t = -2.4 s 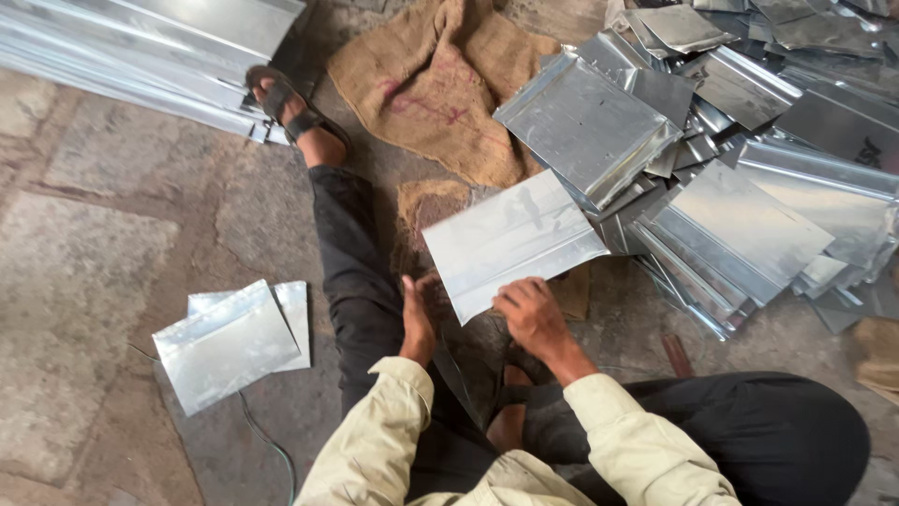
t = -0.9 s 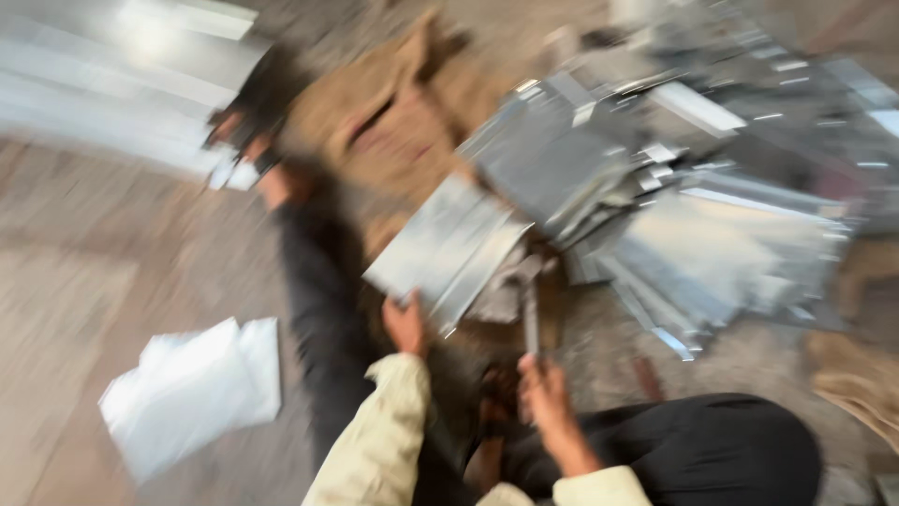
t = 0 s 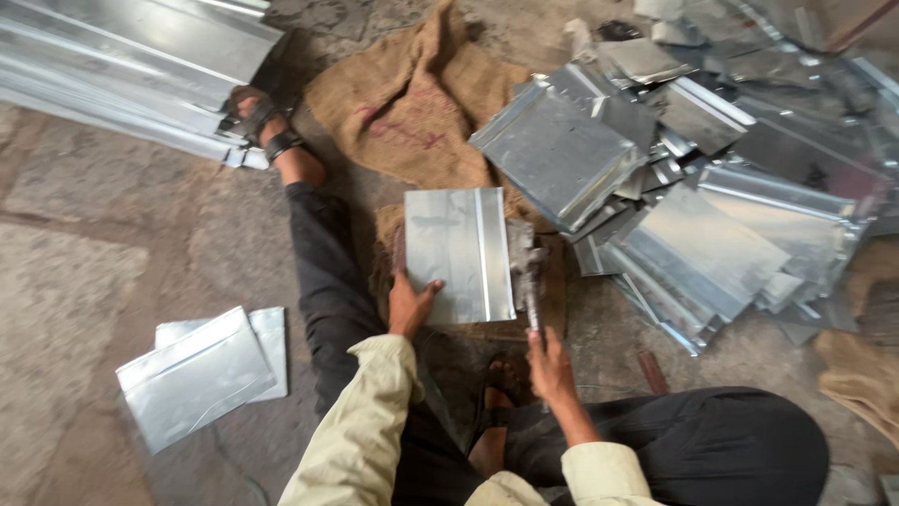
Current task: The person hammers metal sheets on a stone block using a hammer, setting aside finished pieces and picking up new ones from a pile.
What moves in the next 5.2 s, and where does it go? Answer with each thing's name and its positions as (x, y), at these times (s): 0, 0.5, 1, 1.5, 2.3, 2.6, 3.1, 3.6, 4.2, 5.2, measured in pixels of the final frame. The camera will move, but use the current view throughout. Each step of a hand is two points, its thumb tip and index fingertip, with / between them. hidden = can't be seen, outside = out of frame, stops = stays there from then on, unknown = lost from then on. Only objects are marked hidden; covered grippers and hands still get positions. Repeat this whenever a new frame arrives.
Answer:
ridged rectangular metal sheet: (458, 256) (450, 242) (455, 241) (450, 235) (453, 222) (454, 222) (452, 227) (454, 223) (455, 230) (456, 243)
metal hammer: (534, 309) (525, 312) (529, 315) (521, 315) (523, 334) (666, 300) (531, 323) (574, 297) (736, 397) (611, 254)
left hand: (440, 280)/(405, 267) (427, 260)/(398, 246) (433, 259)/(399, 244) (429, 252)/(395, 242) (433, 241)/(398, 234) (431, 237)/(399, 230) (430, 237)/(399, 229) (431, 239)/(400, 231) (431, 245)/(402, 237) (430, 252)/(402, 244)
right hand: (533, 335)/(540, 331) (526, 329)/(533, 331) (527, 334)/(524, 348) (515, 334)/(519, 331) (522, 346)/(515, 346) (635, 362)/(608, 345) (530, 340)/(541, 339) (550, 337)/(548, 334) (581, 339)/(573, 334) (617, 311)/(606, 325)

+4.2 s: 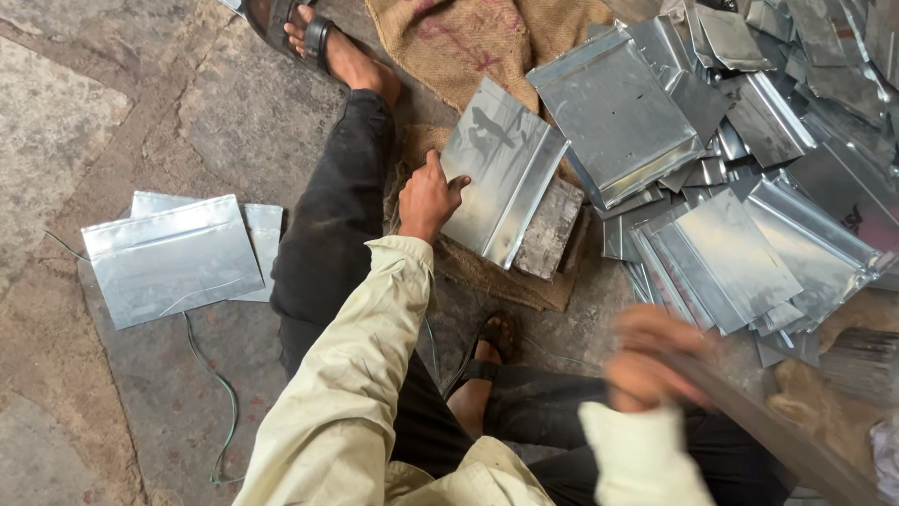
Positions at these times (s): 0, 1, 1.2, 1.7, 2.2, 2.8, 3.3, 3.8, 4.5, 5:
ridged rectangular metal sheet: (499, 171) (496, 186) (496, 190) (494, 194) (495, 192) (489, 194) (489, 203) (492, 205) (489, 216) (490, 222)
metal hammer: (759, 419) (669, 245) (859, 383) (709, 262) (592, 265) (572, 268) (823, 337) (854, 291) (858, 301) (661, 229)
left hand: (468, 180)/(437, 163) (466, 188)/(436, 171) (465, 188)/(434, 171) (462, 189)/(432, 177) (461, 185)/(429, 162) (457, 194)/(425, 179) (456, 207)/(426, 190) (458, 202)/(426, 182) (455, 213)/(424, 195) (455, 222)/(427, 189)
right hand: (612, 323)/(599, 315) (657, 304)/(637, 314) outside/(842, 354) (705, 306)/(677, 316) (597, 285)/(587, 301) (584, 284)/(579, 296) (725, 326)/(686, 314) (864, 311)/(787, 302) (885, 332)/(796, 295) (653, 267)/(627, 286)

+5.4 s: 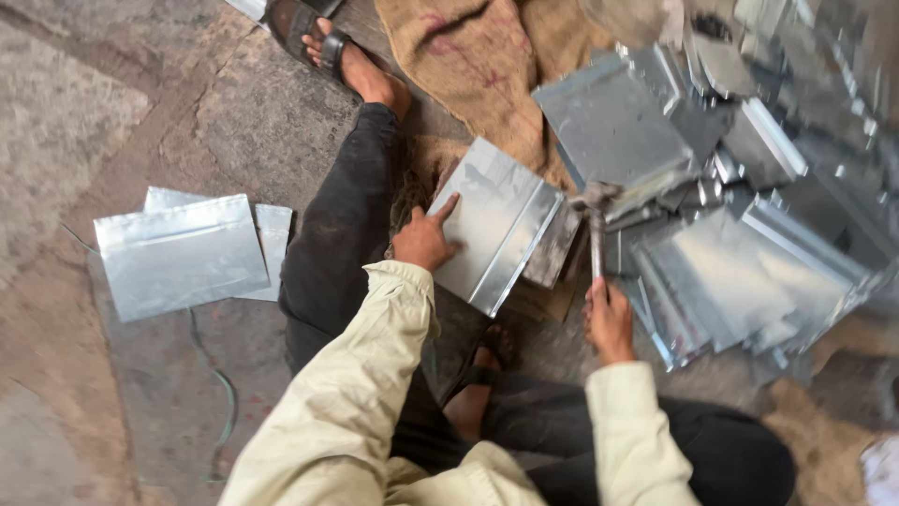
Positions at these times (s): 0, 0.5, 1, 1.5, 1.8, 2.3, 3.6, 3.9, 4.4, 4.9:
ridged rectangular metal sheet: (490, 225) (486, 226) (488, 222) (488, 218) (490, 213) (491, 222) (495, 211) (493, 211) (494, 217) (492, 200)
metal hammer: (596, 257) (575, 264) (601, 262) (696, 268) (643, 242) (589, 269) (676, 267) (578, 278) (595, 254) (581, 269)
left hand: (466, 248)/(456, 188) (471, 264)/(453, 192) (471, 267)/(454, 197) (473, 260)/(452, 192) (475, 257)/(454, 191) (476, 252)/(453, 188) (481, 257)/(453, 190) (481, 262)/(452, 190) (478, 266)/(452, 189) (484, 249)/(451, 180)
right hand: (596, 275)/(586, 299) (588, 273)/(580, 289) (591, 300)/(582, 318) (632, 299)/(612, 296) (631, 285)/(612, 303) (592, 303)/(581, 323) (655, 325)/(626, 329) (584, 305)/(575, 320) (596, 277)/(584, 297) (590, 296)/(578, 314)

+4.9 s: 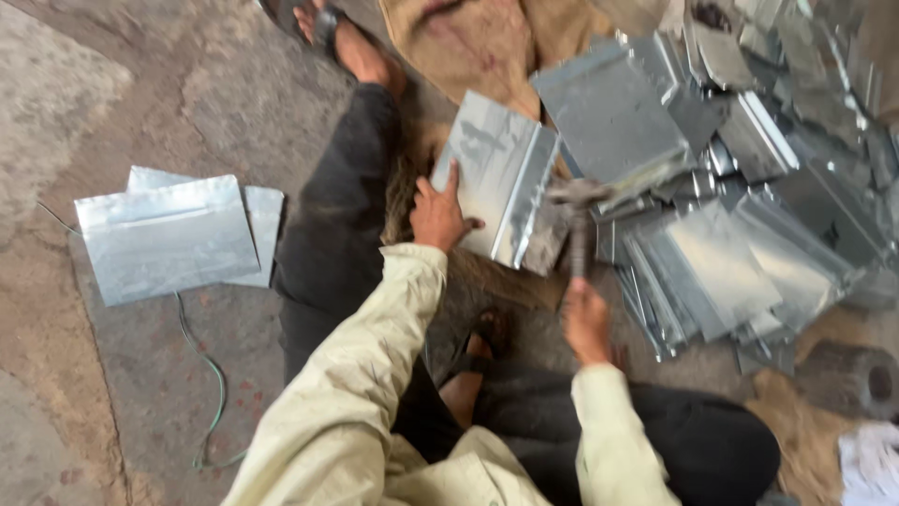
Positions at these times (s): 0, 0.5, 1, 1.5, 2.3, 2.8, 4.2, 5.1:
ridged rectangular metal sheet: (493, 179) (496, 173) (494, 170) (497, 173) (500, 173) (501, 164) (498, 171) (582, 126)
metal hammer: (579, 250) (569, 258) (573, 240) (580, 257) (717, 302) (725, 298) (596, 255) (576, 274)
left hand: (483, 228)/(453, 157) (486, 221)/(457, 154) (488, 220)/(457, 153) (487, 213)/(456, 147) (489, 215)/(458, 155) (487, 212)/(457, 152) (483, 212)/(456, 152) (507, 195)/(509, 189)
right hand: (586, 277)/(574, 295) (569, 284)/(565, 304) (582, 264)/(570, 283) (586, 284)/(579, 305) (657, 344)/(625, 342) (666, 348)/(632, 344) (590, 289)/(572, 308) (580, 292)/(555, 310)

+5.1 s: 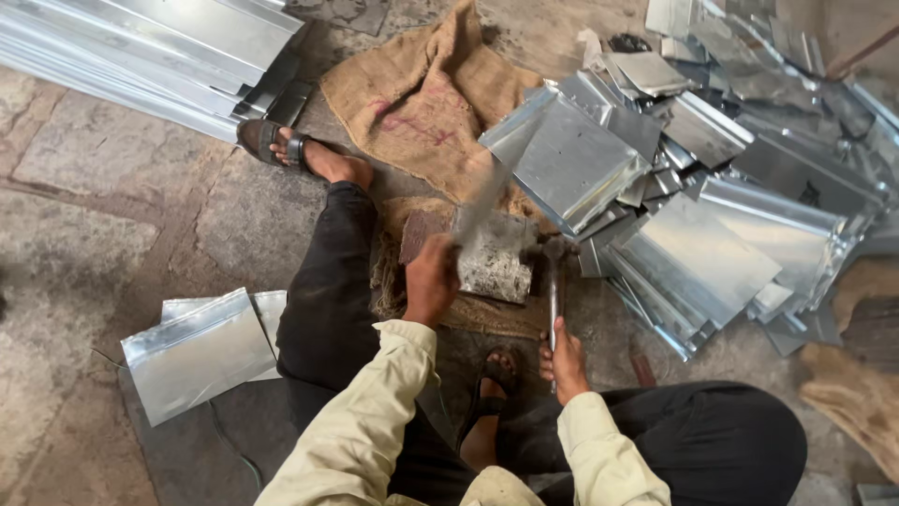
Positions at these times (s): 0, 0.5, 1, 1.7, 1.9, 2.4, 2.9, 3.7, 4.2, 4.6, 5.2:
ridged rectangular metal sheet: (499, 176) (480, 258) (478, 258) (458, 237) (442, 250) (456, 231) (466, 225) (469, 221) (469, 225) (470, 230) (468, 240)
metal hammer: (553, 302) (602, 315) (604, 300) (594, 297) (570, 300) (541, 317) (525, 316) (540, 317) (508, 328) (575, 307) (529, 314)
left hand: (456, 250)/(456, 244) (413, 266)/(397, 253) (455, 312)/(446, 309) (428, 294)/(430, 299) (402, 278)/(380, 299) (408, 242)/(375, 263) (418, 229)/(383, 244) (429, 226)/(389, 242) (429, 226)/(388, 243) (427, 232)/(389, 246) (436, 260)/(400, 265)
right hand: (561, 318)/(546, 341) (601, 325)/(579, 337) (602, 312)/(577, 325) (595, 318)/(569, 333) (566, 331)/(552, 348) (541, 336)/(535, 336) (522, 332)/(529, 320) (540, 341)/(529, 358) (510, 329)/(514, 347) (572, 330)/(556, 337) (529, 319)/(528, 338)

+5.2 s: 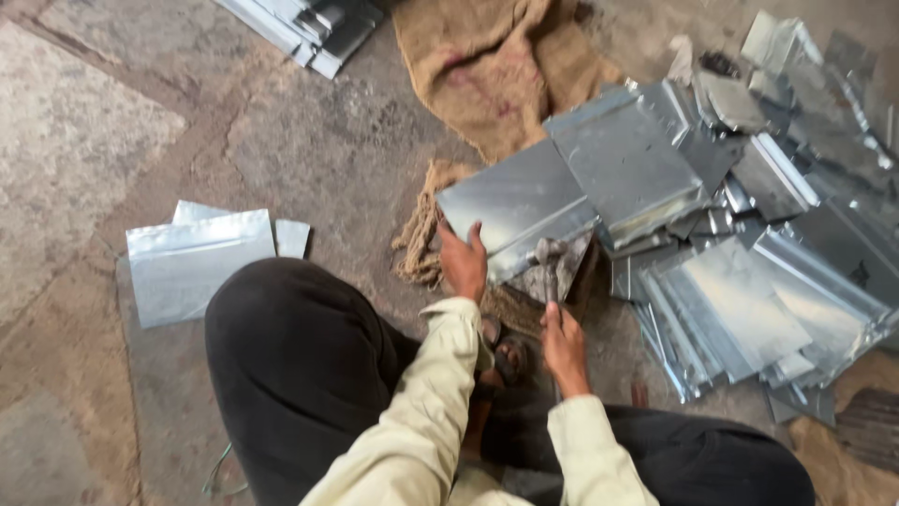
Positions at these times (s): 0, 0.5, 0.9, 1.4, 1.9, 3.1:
ridged rectangular metal sheet: (515, 209) (505, 215) (493, 219) (492, 221) (495, 217) (504, 224)
metal hammer: (552, 299) (586, 300) (566, 290) (604, 276) (589, 269) (580, 306)
left hand: (478, 221)/(439, 215) (457, 231)/(434, 226) (447, 246)/(430, 245) (442, 238)/(417, 236) (446, 237)/(421, 236) (452, 235)/(428, 229)
right hand: (552, 304)/(543, 323) (584, 313)/(567, 325) (577, 298)/(566, 314) (602, 284)/(586, 299) (598, 275)/(588, 298) (588, 301)/(572, 315)

